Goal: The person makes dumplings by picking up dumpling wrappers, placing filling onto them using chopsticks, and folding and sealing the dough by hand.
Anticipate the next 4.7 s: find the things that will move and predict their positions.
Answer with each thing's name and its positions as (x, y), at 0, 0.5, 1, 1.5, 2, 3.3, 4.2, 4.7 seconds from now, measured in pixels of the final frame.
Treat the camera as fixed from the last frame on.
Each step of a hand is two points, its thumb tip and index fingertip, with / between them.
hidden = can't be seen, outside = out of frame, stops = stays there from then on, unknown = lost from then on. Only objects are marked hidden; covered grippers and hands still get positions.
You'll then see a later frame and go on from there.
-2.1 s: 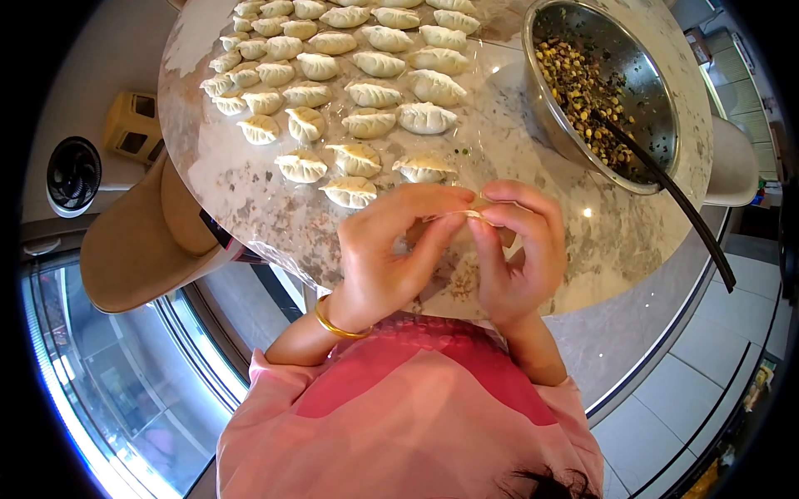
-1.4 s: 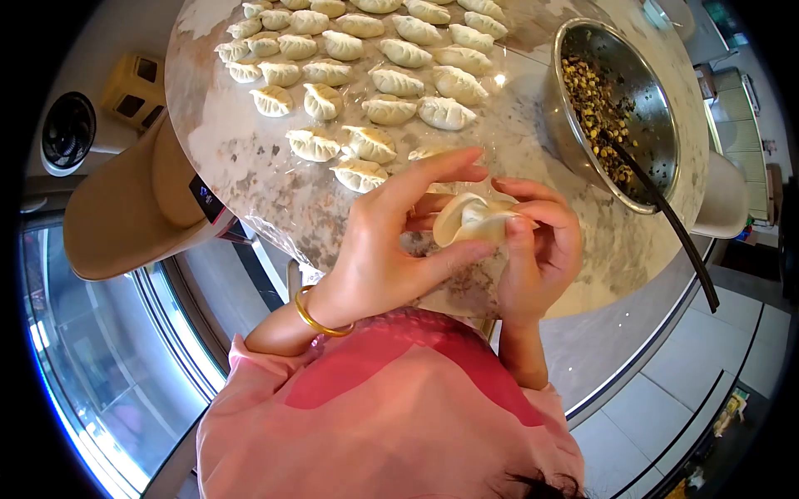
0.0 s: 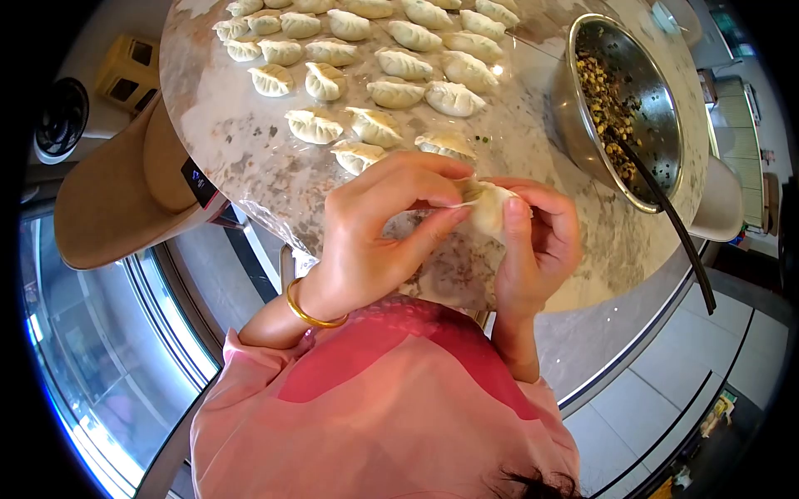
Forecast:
pleated dumpling: (488, 207) (481, 215) (477, 217) (486, 210) (473, 212) (457, 204) (456, 214) (460, 221)
left hand: (451, 213)/(455, 195) (458, 193)/(432, 153) (466, 207)/(445, 124) (453, 200)/(448, 198) (461, 200)/(466, 173) (493, 210)/(489, 183) (483, 211)/(485, 198) (490, 222)/(498, 210)
right hand: (512, 203)/(518, 191) (509, 210)/(514, 203) (501, 211)/(506, 202) (517, 205)/(522, 198) (501, 206)/(509, 197) (502, 214)/(525, 213) (508, 222)/(520, 222) (506, 223)/(514, 218)

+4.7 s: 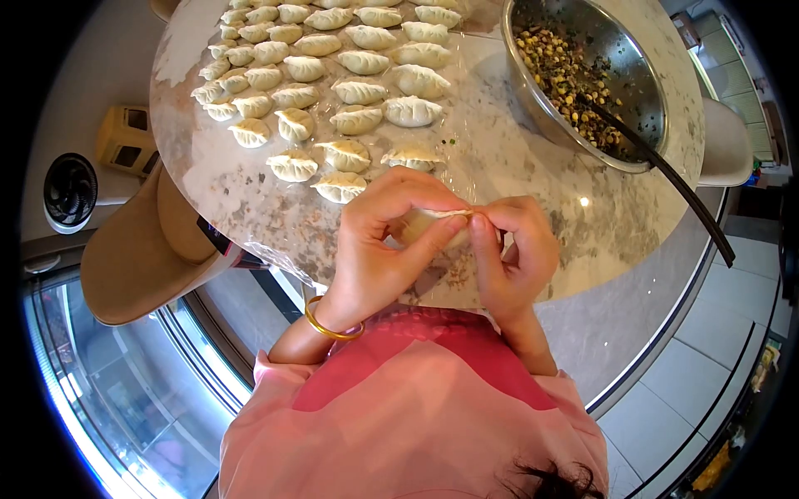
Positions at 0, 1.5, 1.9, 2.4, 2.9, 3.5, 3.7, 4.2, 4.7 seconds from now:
pleated dumpling: (434, 226) (413, 212) (413, 212) (413, 212) hidden hidden hidden hidden hidden
pleated dumpling: hidden (448, 343) (439, 356) (436, 373) (416, 287) (385, 192) (378, 181) (387, 190) (400, 191)
left hand: (453, 222)/(455, 209) (463, 341)/(458, 325) (464, 367)/(460, 345) (452, 382)/(453, 358) (426, 320)/(428, 224) (339, 195)/(336, 176) (343, 199)/(337, 171) (362, 186)/(337, 160) (378, 183)/(370, 177)
right hand: (470, 219)/(476, 213) (482, 344)/(497, 332) (483, 345)/(491, 346) (477, 365)/(481, 362) (462, 270)/(429, 243) (386, 207)/(395, 170) (371, 204)/(383, 170) (379, 202)/(383, 176) (400, 191)/(405, 163)

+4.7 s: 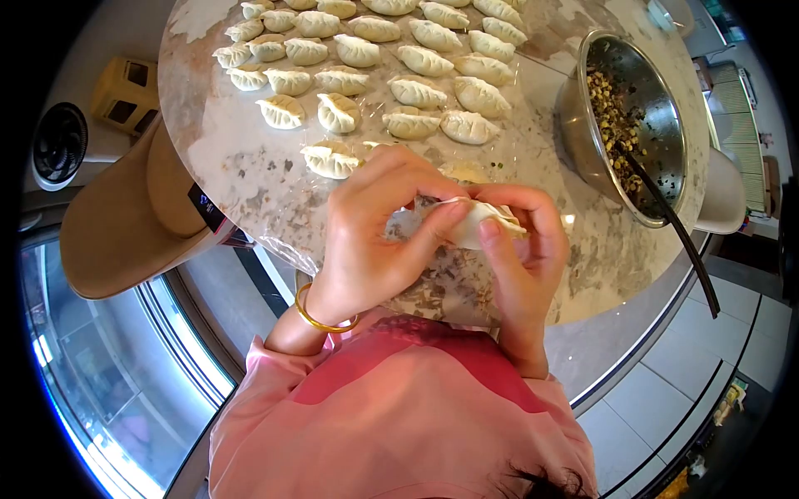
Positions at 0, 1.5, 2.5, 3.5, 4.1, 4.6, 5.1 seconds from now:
pleated dumpling: (481, 223) (477, 232) (467, 243) (411, 231) (206, 74) outside outside
left hand: (458, 211)/(449, 202) (461, 223)/(468, 207) (447, 231)/(449, 220) (409, 242)/(417, 209) (206, 80)/(214, 56) outside outside
right hand: (481, 225)/(487, 195) (503, 225)/(510, 220) (490, 241)/(495, 227) (446, 245)/(435, 225) (491, 199)/(488, 162) (520, 171)/(513, 164) (539, 173)/(533, 168)

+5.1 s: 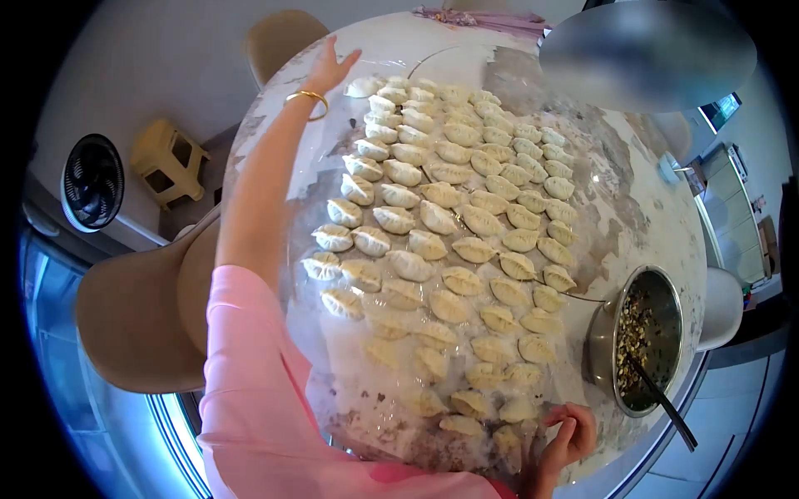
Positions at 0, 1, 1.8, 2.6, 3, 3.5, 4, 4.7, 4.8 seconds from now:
round dumpling wrapper: hidden hidden (659, 305) (666, 302) (662, 303) (736, 351) (622, 478) (521, 465) (521, 467)
left hand: (359, 53)/(334, 36) (597, 358)/(649, 313) (541, 329)/(557, 287) (492, 392)/(509, 354) (464, 410)/(470, 375) (639, 425)/(644, 390) (633, 442)/(654, 447) (530, 464)/(537, 430) (532, 469)/(536, 431)
right hand: (572, 415)/(568, 406) (703, 341)/(703, 337) (663, 303)/(665, 299) (668, 297)/(672, 294) (662, 300)/(663, 292) (753, 332)/(755, 321) (633, 464)/(629, 455) (565, 435)/(524, 450) (560, 442)/(525, 453)

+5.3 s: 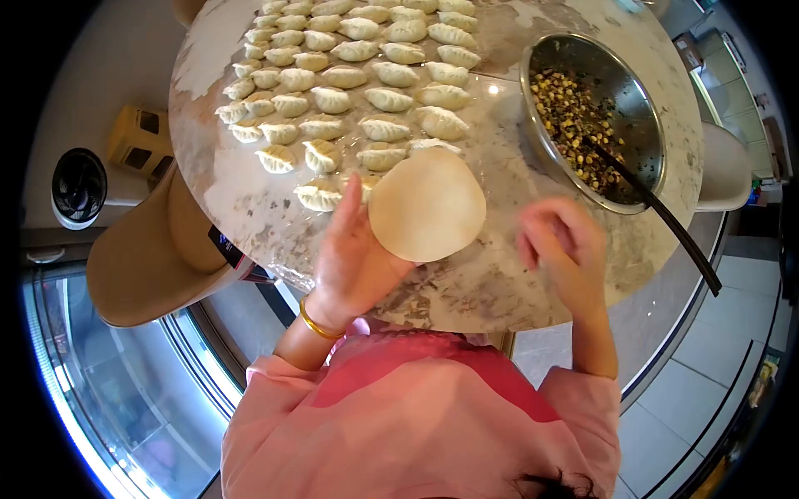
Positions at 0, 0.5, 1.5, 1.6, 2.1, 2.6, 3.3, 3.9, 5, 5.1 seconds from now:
round dumpling wrapper: (427, 206) (455, 183) (480, 131) (482, 131) (488, 135) (490, 138) (484, 124) (460, 153) (440, 163) (445, 162)
pair of dark chopsticks: (659, 208) (664, 208) (667, 159) (665, 165) (648, 150) (644, 145) (665, 141) (609, 87) (584, 114) (589, 118)
left hand: (349, 173)/(427, 167) (365, 146)/(453, 149) (405, 88)/(479, 95) (408, 87)/(482, 95) (414, 91)/(481, 100) (410, 96)/(480, 104) (406, 96)/(482, 88) (380, 130)/(456, 114) (352, 148)/(434, 126) (356, 145)/(439, 123)
right hand: (525, 225)/(523, 224) (698, 202)/(686, 186) (717, 173)/(702, 174) (728, 182)/(710, 182) (696, 140)/(673, 143) (690, 132)/(670, 137) (724, 154)/(714, 144) (710, 18)/(684, 46) (706, 30)/(691, 58) (706, 41)/(692, 67)

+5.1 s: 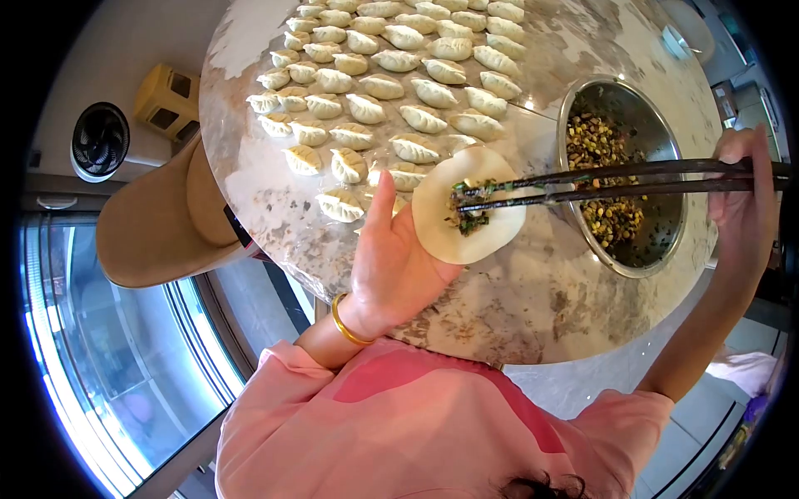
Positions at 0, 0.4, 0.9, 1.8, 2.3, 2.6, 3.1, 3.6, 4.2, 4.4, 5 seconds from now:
round dumpling wrapper: (468, 206) (479, 206) (483, 192) (484, 188) (485, 185) (504, 186) (523, 208) (518, 206) (499, 193) (497, 194) (508, 191)
pair of dark chopsticks: (618, 182) (622, 196) (667, 187) (667, 213) (670, 216) (692, 233) (642, 241) (638, 238) (674, 239) (664, 224) (672, 229)
left hand: (384, 174)/(469, 165) (401, 165)/(487, 162) (413, 156)/(488, 153) unknown
right hand: (754, 134)/(733, 158) (736, 140)/(712, 166) (772, 208)/(752, 210) (712, 215)/(693, 214) (717, 229)/(703, 227) (739, 260)/(729, 254) (734, 246)/(712, 251) (751, 258)/(726, 258) (728, 253)/(709, 249) (716, 230)/(694, 230) (722, 252)/(709, 250)

